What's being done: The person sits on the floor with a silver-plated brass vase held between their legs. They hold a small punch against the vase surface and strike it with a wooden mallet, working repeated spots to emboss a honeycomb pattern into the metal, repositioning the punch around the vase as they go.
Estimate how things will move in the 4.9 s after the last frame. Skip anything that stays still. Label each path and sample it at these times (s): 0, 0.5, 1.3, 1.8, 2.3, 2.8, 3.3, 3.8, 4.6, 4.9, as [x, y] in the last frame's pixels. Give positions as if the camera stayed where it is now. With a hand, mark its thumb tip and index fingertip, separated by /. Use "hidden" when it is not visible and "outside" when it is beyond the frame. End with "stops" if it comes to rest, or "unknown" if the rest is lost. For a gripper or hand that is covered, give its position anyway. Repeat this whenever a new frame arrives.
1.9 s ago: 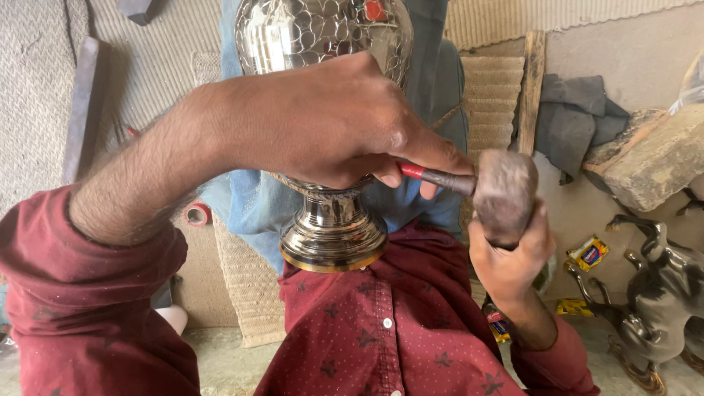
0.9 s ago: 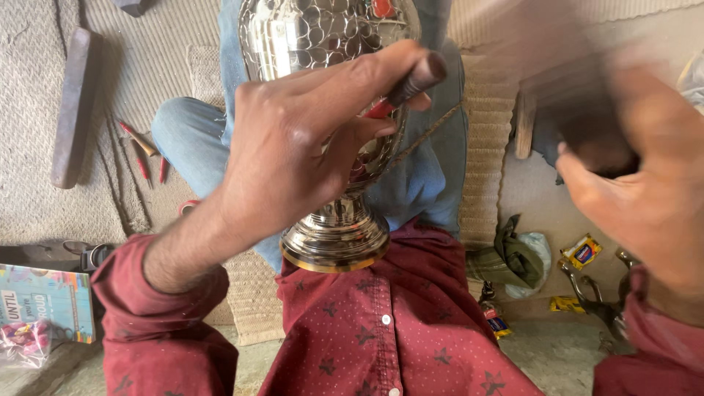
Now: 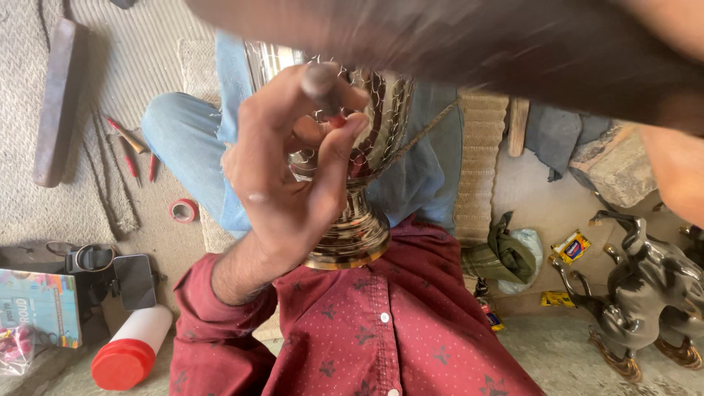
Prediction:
metal punch with red band: [331, 108] [416, 112] [433, 173] [419, 215] [452, 123] [431, 175] [424, 184] [364, 83] [350, 109] [387, 119]
dark wooden mallet: [484, 49] [566, 97] [589, 231] [549, 301] [558, 275] [563, 228] [524, 234] [537, 154] [501, 59] [568, 85]
left hand: [349, 121]/[309, 86] [394, 131]/[437, 83] [402, 186]/[490, 167] [406, 214]/[460, 240] [432, 146]/[486, 109] [407, 183]/[477, 181] [403, 182]/[468, 195] [384, 104]/[401, 50] [357, 118]/[340, 87] [360, 125]/[396, 93]
right hand: [454, 58]/outside [572, 161]/[621, 73] [493, 203]/[600, 209] [484, 212]/[496, 223] [435, 205]/[474, 195] [460, 221]/[524, 216] [473, 201]/[513, 200] [474, 181]/[549, 160] [624, 142]/[591, 70] [579, 163]/[640, 80]

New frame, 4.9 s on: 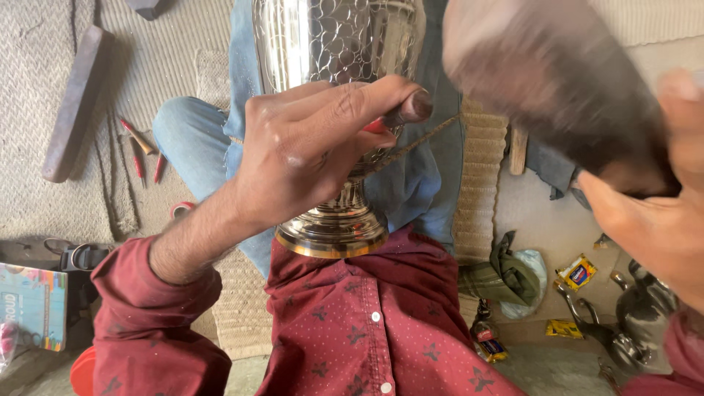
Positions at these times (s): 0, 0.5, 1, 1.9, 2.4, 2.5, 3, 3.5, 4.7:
metal punch with red band: [389, 119] [414, 133] [422, 183] [428, 182] [423, 178] [426, 173] [309, 122] hidden [414, 176]
dark wooden mallet: [567, 99] [603, 130] [519, 224] [562, 243] [534, 223] [583, 240] [487, 109] [425, 165] [510, 210]
left hand: [363, 126]/[398, 90] [396, 149]/[443, 106] [379, 181]/[471, 180] [398, 185]/[482, 186] [393, 181]/[468, 168] [399, 178]/[466, 158] [337, 128]/[284, 93] [317, 140]/[279, 119] [386, 187]/[450, 173]
right hand: [580, 176]/[637, 92] [533, 189]/[593, 159] [475, 209]/[502, 216] [473, 215]/[513, 214] [478, 205]/[526, 195] [485, 202]/[544, 198] [523, 154]/[571, 123] [506, 165]/[464, 121] [455, 210]/[488, 196]

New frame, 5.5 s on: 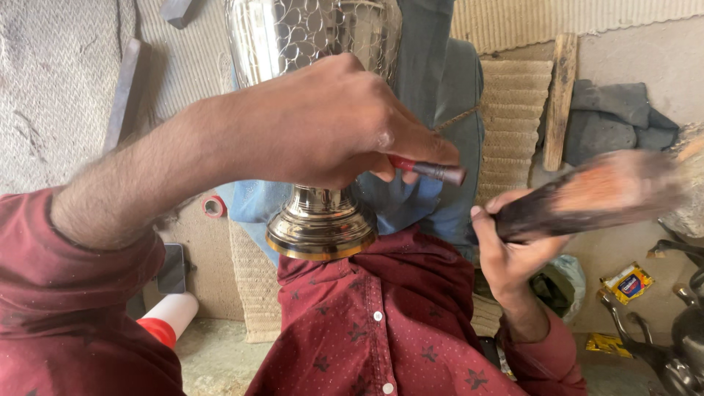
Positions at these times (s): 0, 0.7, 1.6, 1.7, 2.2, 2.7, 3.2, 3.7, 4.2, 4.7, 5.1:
metal punch with red band: [418, 167] [384, 149] [380, 133] [397, 134] [422, 152] [416, 186] [425, 172] [423, 168] [406, 124] [367, 122] hidden
dark wooden mallet: [577, 201] [491, 139] [510, 115] [507, 122] [501, 164] [491, 214] [510, 199] [544, 193] [586, 129] [531, 90] [446, 105]
left hand: [398, 180]/[462, 162] [362, 144]/[401, 113] [373, 136]/[389, 103] [373, 140]/[409, 104] [399, 159]/[463, 139] [392, 187]/[457, 178] [403, 177]/[461, 165] [403, 175]/[459, 162] [382, 136]/[422, 91] [356, 132]/[368, 91] [315, 148]/[309, 140]
right hand: [480, 202]/[533, 194] [541, 177]/[630, 147] [548, 167]/[584, 86] [534, 177]/[576, 109] [472, 213]/[512, 175] [468, 219]/[523, 207] [458, 215]/[513, 197] [467, 211]/[521, 196] [514, 177]/[595, 121] [534, 145]/[584, 60] [570, 151]/[534, 69]

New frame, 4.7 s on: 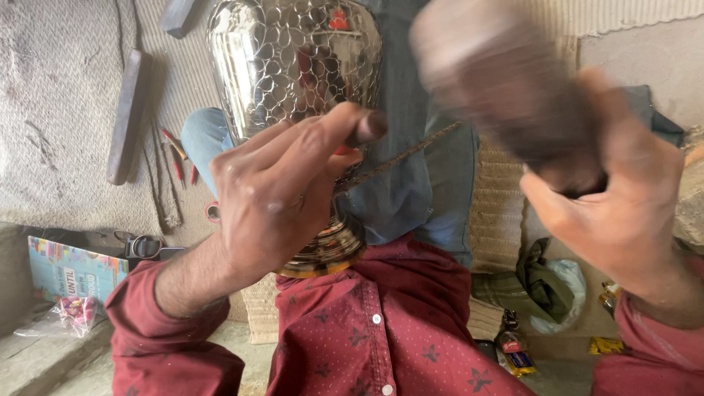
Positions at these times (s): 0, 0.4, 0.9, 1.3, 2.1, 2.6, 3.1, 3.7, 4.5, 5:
metal punch with red band: [356, 136] hidden hidden hidden [409, 155] [414, 189] [402, 134] [353, 130] [306, 153] [239, 128]
dark wooden mallet: [523, 101] [433, 119] [400, 117] [433, 138] [504, 170] [479, 209] [566, 110] [562, 63] [421, 77] [425, 122]
left hand: [347, 145]/[354, 108] [309, 159]/[301, 153] [307, 175]/[251, 168] [306, 161]/[293, 148] [392, 169]/[455, 135] [391, 197]/[458, 190] [367, 145]/[417, 96] [341, 144]/[348, 95] [326, 150]/[294, 136] [288, 136]/[232, 107]
right hand: [528, 154]/[572, 74] [561, 163]/[515, 89] [580, 164]/[511, 104] [584, 167]/[491, 113] [470, 205]/[517, 164] [460, 223]/[526, 208] [513, 177]/[565, 130] [548, 144]/[593, 41] [589, 131]/[485, 49] [512, 151]/[488, 52]

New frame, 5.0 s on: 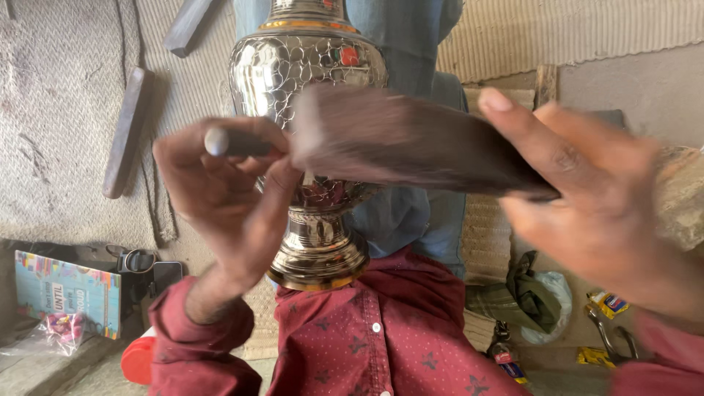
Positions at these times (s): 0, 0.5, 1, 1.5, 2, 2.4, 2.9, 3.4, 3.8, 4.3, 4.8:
metal punch with red band: [249, 146] [405, 154] [409, 177] [412, 208] [411, 217] [418, 200] [415, 191] [365, 136] [337, 145] [340, 143] [295, 156]
dark wooden mallet: [424, 143] [461, 200] [585, 267] [556, 260] [467, 242] [577, 269] [522, 216] [573, 80] [488, 79] [465, 77] [489, 46]
left hand: [295, 154]/[243, 127] [384, 174]/[434, 118] [393, 206]/[456, 162] [391, 220]/[456, 215] [391, 213]/[448, 218] [394, 210]/[462, 204] [397, 208]/[460, 190] [349, 154]/[370, 107] [346, 155]/[327, 108] [342, 156]/[338, 127] [325, 160]/[269, 135]
right hand: [502, 170]/[482, 84] [418, 232]/[459, 199] [501, 253]/[588, 233] [460, 241]/[537, 238] [443, 244]/[490, 241] [481, 233]/[566, 241] [469, 225]/[530, 214] [540, 171]/[576, 87] [548, 150]/[543, 70] [572, 150]/[567, 65] [576, 143]/[542, 43]

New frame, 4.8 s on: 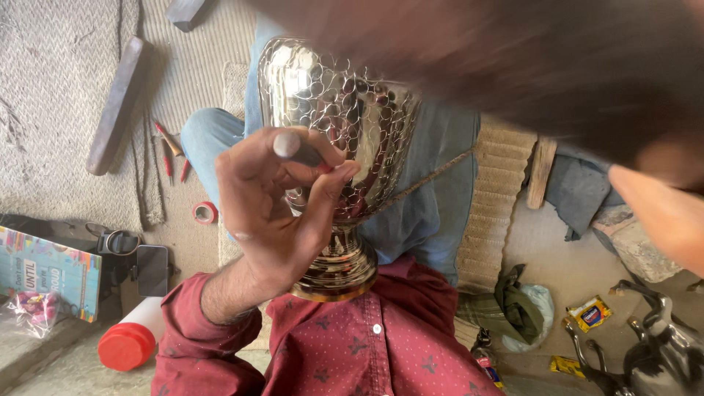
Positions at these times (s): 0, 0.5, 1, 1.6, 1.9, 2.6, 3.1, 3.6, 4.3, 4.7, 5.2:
metal punch with red band: [309, 157] [392, 158] [342, 163] [355, 134] [362, 120] [443, 189] [441, 190] [414, 139] [342, 151] [394, 143] [434, 173]
dark wooden mallet: [517, 66] [530, 105] [510, 126] [555, 307] [565, 218] [622, 318] [557, 223] [692, 107] [490, 100] [678, 94] [611, 193]
left hand: [338, 163]/[286, 135] [370, 176]/[381, 146] [350, 196]/[356, 173] outside/[307, 385] [374, 155]/[378, 104] [410, 210]/[504, 198] [410, 208]/[497, 197] [392, 159]/[433, 95] [360, 153]/[324, 113] [387, 165]/[396, 106] [411, 190]/[479, 149]
right hand: [588, 172]/[574, 73] [585, 185]/[601, 95] [562, 190]/[592, 111] [439, 232]/[521, 224] [462, 245]/[512, 211] [543, 283]/[667, 309] [538, 244]/[655, 255] [593, 202]/[657, 136] [664, 163]/[600, 81] [586, 179]/outside [559, 232]/[628, 208]

